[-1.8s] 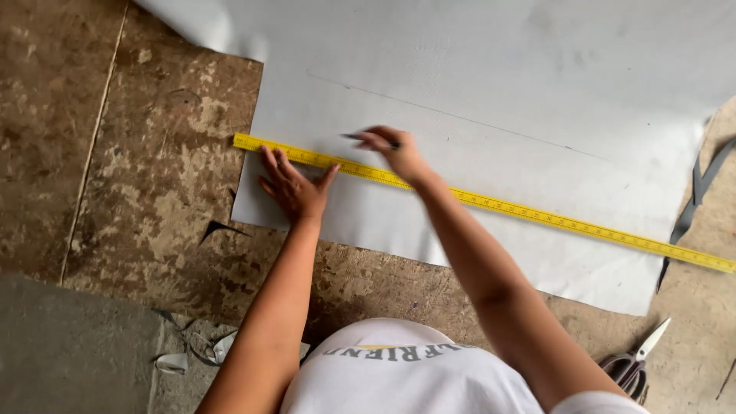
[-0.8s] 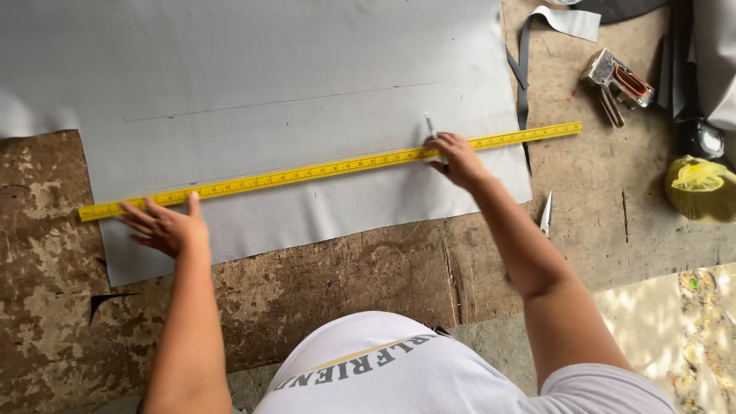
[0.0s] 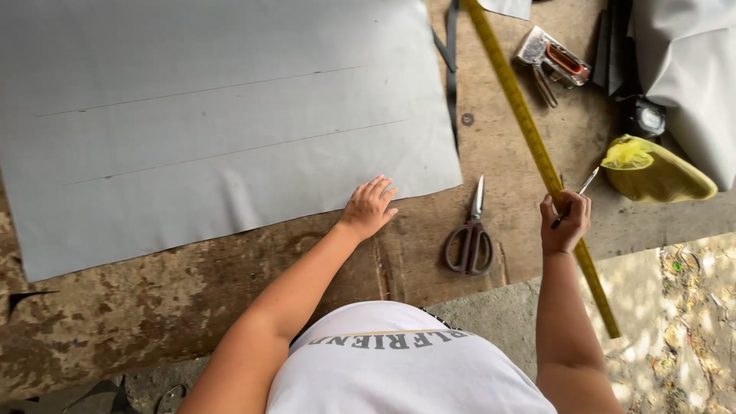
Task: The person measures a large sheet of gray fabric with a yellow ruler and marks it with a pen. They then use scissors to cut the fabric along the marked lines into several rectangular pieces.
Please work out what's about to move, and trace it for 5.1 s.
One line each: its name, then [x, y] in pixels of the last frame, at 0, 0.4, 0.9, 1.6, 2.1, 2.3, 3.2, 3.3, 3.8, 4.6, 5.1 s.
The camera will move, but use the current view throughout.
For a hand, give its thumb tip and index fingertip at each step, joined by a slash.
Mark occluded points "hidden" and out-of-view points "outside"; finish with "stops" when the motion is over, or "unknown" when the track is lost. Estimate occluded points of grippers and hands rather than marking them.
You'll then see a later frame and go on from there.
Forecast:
long yellow ruler: [538, 152] [611, 63] [572, 173] stops
black pen: [578, 193] [575, 147] [507, 191] stops
dark-handled scissors: [473, 225] [473, 225] [473, 225] [464, 282] [457, 328] [444, 305] [432, 260] [431, 258] [426, 217] [440, 181] [438, 167]
large gray fabric sheet: [213, 98] [222, 98] [222, 98] [231, 175] [230, 154] [229, 142] [216, 137] [214, 138] [208, 139] [215, 135] [234, 148]
left hand: [396, 211]/[395, 191] [407, 197]/[409, 180] [384, 175]/[389, 171] [413, 266]/[413, 270] [405, 239]/[402, 242] [403, 228]/[401, 234] [411, 223]/[411, 228] [412, 224]/[411, 226] [414, 230]/[412, 233] [425, 204]/[397, 182] [410, 209]/[410, 189]
right hand: [548, 196]/[560, 195] [558, 160]/[577, 133] [468, 253]/[487, 242] [455, 270]/[484, 251] [443, 325]/[444, 326] [433, 298]/[433, 304] [426, 250]/[421, 263] [425, 248]/[420, 261] [418, 210]/[417, 221] [434, 182]/[440, 190] [438, 184]/[435, 175]

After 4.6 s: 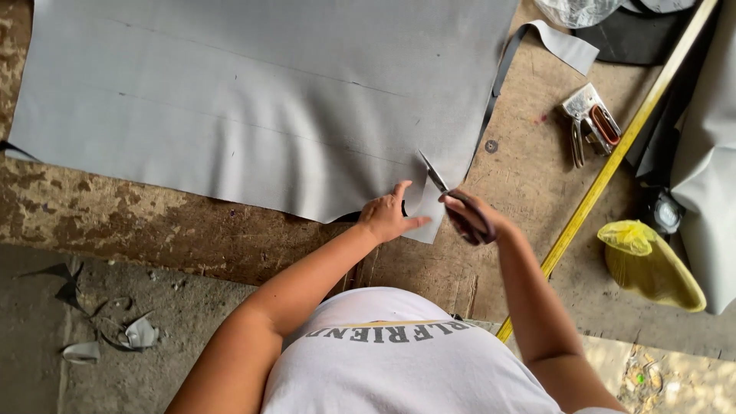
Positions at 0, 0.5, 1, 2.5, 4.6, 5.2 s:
dark-handled scissors: [451, 198] [455, 184] [434, 179] [269, 149] outside [195, 213]
large gray fabric sheet: [259, 75] [272, 95] [281, 93] [196, 43] stops
gray fabric piece with black backing: hidden hidden hidden [264, 239] outside [65, 244]
left hand: [428, 216]/[410, 185] [412, 216]/[420, 198] [411, 221]/[422, 202] [248, 285]/[265, 269] outside [190, 276]/[175, 240]
right hand: [445, 198]/[447, 208] [447, 202]/[448, 193] [425, 192]/[432, 188] [255, 163]/[277, 160] outside [167, 252]/[167, 207]

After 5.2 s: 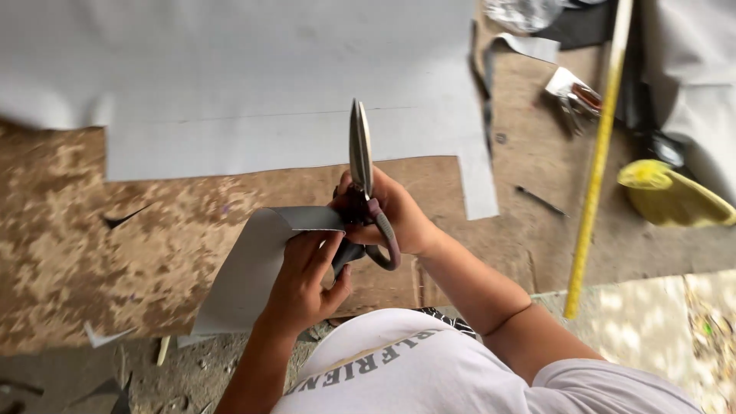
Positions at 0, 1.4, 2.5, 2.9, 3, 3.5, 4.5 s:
dark-handled scissors: [365, 195] [515, 184] [399, 239] [399, 235] [398, 235] [390, 217] [394, 152]
gray fabric piece with black backing: [265, 253] [363, 185] [326, 205] [313, 207] [312, 208] [293, 213] [309, 203]
left hand: [346, 269]/[339, 233] [314, 200]/[309, 176] [378, 217]/[378, 220] [375, 214]/[377, 217] [376, 214]/[377, 217] [375, 211]/[376, 213] [366, 216]/[360, 208]
right hand: [348, 235]/[343, 197] [497, 182]/[507, 176] [387, 233]/[392, 249] [387, 227]/[393, 244] [387, 226]/[393, 244] [381, 205]/[385, 225] [373, 171]/[383, 161]

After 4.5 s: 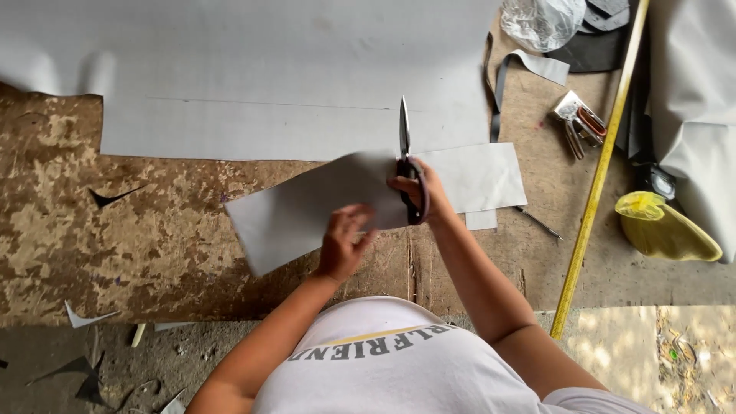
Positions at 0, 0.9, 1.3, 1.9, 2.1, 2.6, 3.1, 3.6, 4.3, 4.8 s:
dark-handled scissors: [407, 164] [389, 202] [393, 199] [393, 184] [402, 177] [431, 184] [445, 186] [450, 183] [450, 197] [453, 207]
gray fabric piece with black backing: [316, 207] [353, 237] [356, 236] [338, 229] [337, 225] [354, 222] [358, 232] [354, 232] [370, 239] [383, 239]
left hand: [373, 226]/[368, 218] [323, 227]/[302, 226] [341, 235]/[325, 230] [316, 223]/[312, 214] [314, 219]/[301, 208] [330, 216]/[314, 205] [325, 214]/[315, 209] [297, 204]/[301, 209] [327, 195]/[330, 208] [370, 230]/[364, 220]
right hand: [384, 182]/[395, 172] [380, 218]/[389, 199] [386, 211]/[396, 198] [377, 198]/[387, 180] [381, 201]/[391, 176] [405, 200]/[421, 176] [413, 202]/[433, 176] [416, 203]/[437, 174] [414, 214]/[436, 188] [419, 224]/[441, 197]

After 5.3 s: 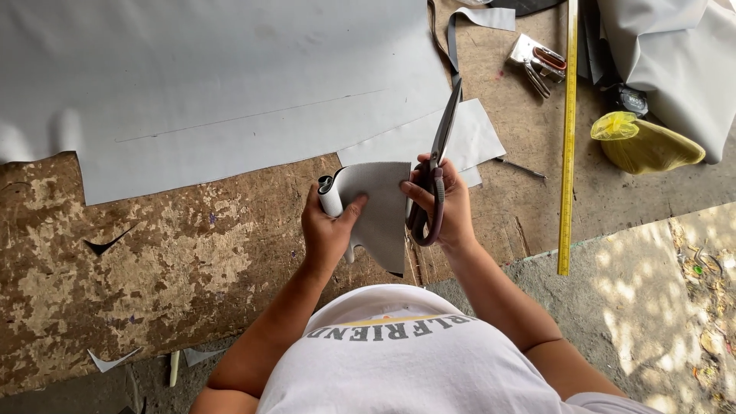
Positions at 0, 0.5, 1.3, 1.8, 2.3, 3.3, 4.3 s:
dark-handled scissors: [434, 170] [409, 217] [414, 231] [419, 225] [469, 172] [531, 178] [470, 202]
gray fabric piece with black backing: [373, 212] [366, 198] [354, 212] [350, 221] [419, 205] [558, 94] [558, 94]
gray fabric piece with black backing: [423, 145] [423, 145] [423, 145] [423, 145] [423, 145] [368, 187] [330, 191]
left hand: [367, 201]/[340, 194] [356, 183]/[331, 183] [349, 186]/[326, 171] [340, 191]/[322, 177] [424, 187]/[408, 170] [334, 201]/[323, 190] [334, 199]/[321, 184]
right hand: [402, 185]/[419, 162] [399, 227]/[393, 208] [402, 248]/[401, 232] [401, 245]/[403, 224] [446, 184]/[451, 164] [517, 173]/[526, 171] [454, 198]/[464, 193]

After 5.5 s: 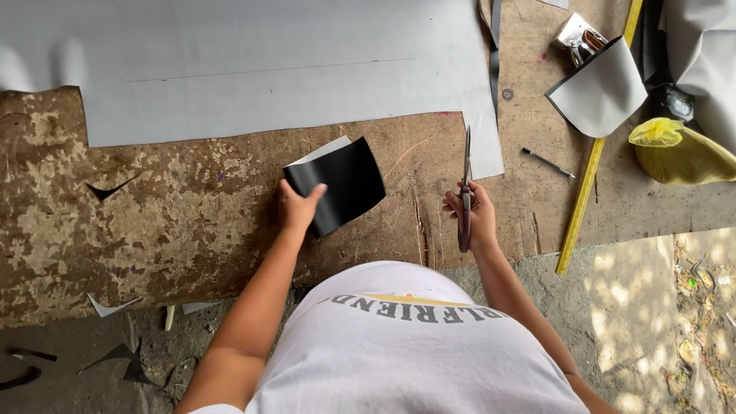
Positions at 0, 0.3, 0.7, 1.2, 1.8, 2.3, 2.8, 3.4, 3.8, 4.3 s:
dark-handled scissors: [466, 191] [460, 190] [454, 181] [493, 160] [508, 178] [517, 202] [519, 207] [469, 232] [475, 231] [473, 210]
gray fabric piece with black backing: [337, 186] [345, 187] [371, 195] [399, 199] [406, 206] [432, 210] [439, 202] [441, 200] [428, 198] [406, 199]
left hand: [319, 189]/[285, 182] [320, 191]/[303, 188] [351, 194]/[350, 185] [374, 202]/[367, 189] [362, 192]/[362, 190] [425, 204]/[412, 204] [436, 191]/[416, 181] [436, 185]/[419, 167] [430, 180]/[414, 160] [418, 186]/[402, 157]
right hand: [448, 193]/[460, 183] [444, 194]/[455, 183] [434, 185]/[450, 171] [460, 165]/[483, 146] [471, 180]/[497, 162] [476, 197]/[507, 182] [496, 207]/[501, 186] [452, 238]/[454, 220] [455, 242]/[454, 223] [448, 237]/[457, 204]

